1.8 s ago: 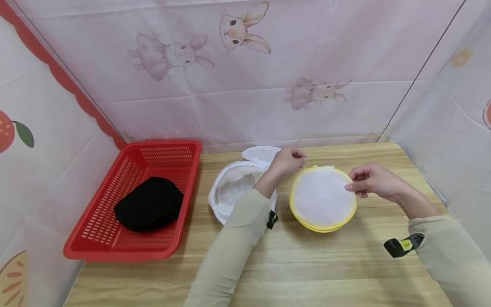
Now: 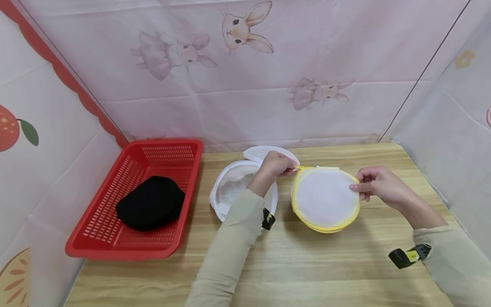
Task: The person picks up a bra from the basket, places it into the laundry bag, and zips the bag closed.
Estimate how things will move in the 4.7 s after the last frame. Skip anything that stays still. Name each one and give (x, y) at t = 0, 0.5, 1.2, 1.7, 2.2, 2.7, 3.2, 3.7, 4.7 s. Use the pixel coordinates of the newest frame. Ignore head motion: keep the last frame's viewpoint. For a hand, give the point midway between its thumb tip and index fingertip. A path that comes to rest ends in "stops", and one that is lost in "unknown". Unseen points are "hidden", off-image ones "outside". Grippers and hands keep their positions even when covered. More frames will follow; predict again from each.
yellow-rimmed mesh laundry bag: (325, 199) (319, 197) (314, 204) (313, 208) (317, 206) (322, 194) (317, 192) (316, 197) (317, 199)
left hand: (292, 166) (290, 161) (309, 166) (312, 169) (305, 167) (287, 162) (291, 155) (305, 159) (311, 162)
right hand: (350, 188) (347, 195) (322, 170) (318, 180) (324, 175) (345, 170) (343, 176) (326, 172) (321, 170)

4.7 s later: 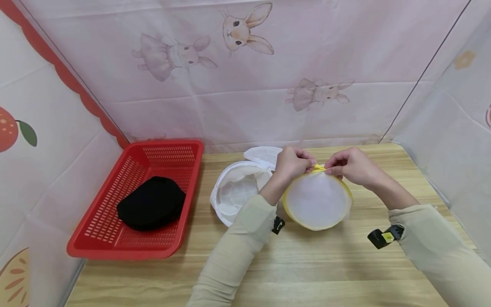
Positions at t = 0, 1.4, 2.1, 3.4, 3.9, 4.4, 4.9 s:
yellow-rimmed mesh laundry bag: (318, 200) (324, 192) (319, 198) (324, 200) (328, 195) (328, 195) (323, 196)
left hand: (311, 163) (293, 156) (305, 159) (305, 164) (287, 165) (286, 163) (292, 160)
right hand: (321, 171) (345, 168) (323, 171) (325, 172) (344, 168) (347, 171) (338, 170)

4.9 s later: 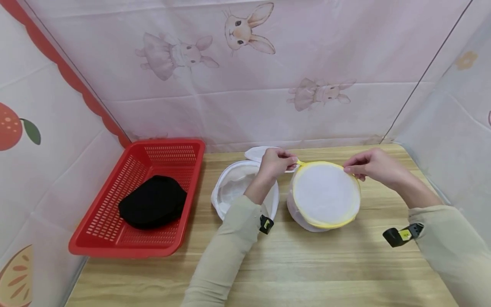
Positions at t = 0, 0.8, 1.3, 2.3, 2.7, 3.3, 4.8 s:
yellow-rimmed mesh laundry bag: (325, 195) (328, 198) (325, 201) (326, 198) (326, 192) (325, 190) (339, 186)
left hand: (293, 159) (310, 156) (310, 158) (302, 161) (295, 162) (296, 158) (307, 179)
right hand: (339, 169) (321, 165) (322, 168) (328, 166) (338, 163) (342, 163) (367, 179)

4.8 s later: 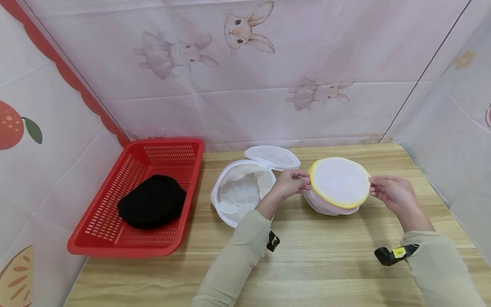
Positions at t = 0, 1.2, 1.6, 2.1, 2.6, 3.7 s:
left hand: (306, 179) (290, 172) (277, 171) (258, 174) (248, 179) (213, 162)
right hand: (365, 179) (363, 173) (345, 173) (319, 178) (294, 185) (272, 201)

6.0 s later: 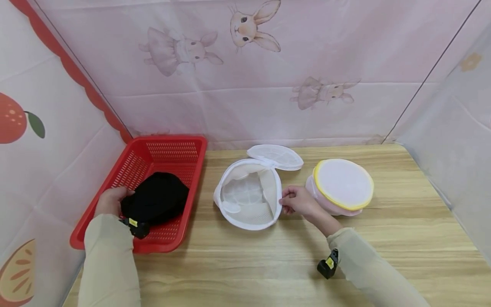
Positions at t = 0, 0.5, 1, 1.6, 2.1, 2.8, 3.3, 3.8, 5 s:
black bra: (156, 199) (157, 197) (156, 196) (159, 196) (161, 198) (157, 180) (159, 170) (168, 164) (198, 158)
left hand: (132, 189) (130, 197) (127, 193) (134, 189) (134, 192) (133, 177) (136, 167) (144, 165) (172, 160)

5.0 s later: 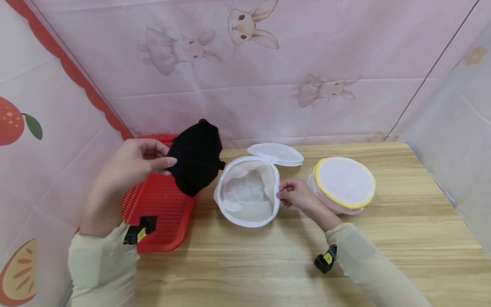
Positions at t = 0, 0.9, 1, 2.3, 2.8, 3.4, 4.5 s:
black bra: (196, 158) (232, 167) (234, 170) (244, 184) (246, 186) (247, 190) (247, 190)
left hand: (170, 160) (209, 167) (213, 170) (223, 185) (226, 187) (228, 193) (227, 188)
right hand: (274, 194) (274, 194) (274, 194) (274, 195) (273, 195) (274, 194) (275, 184)

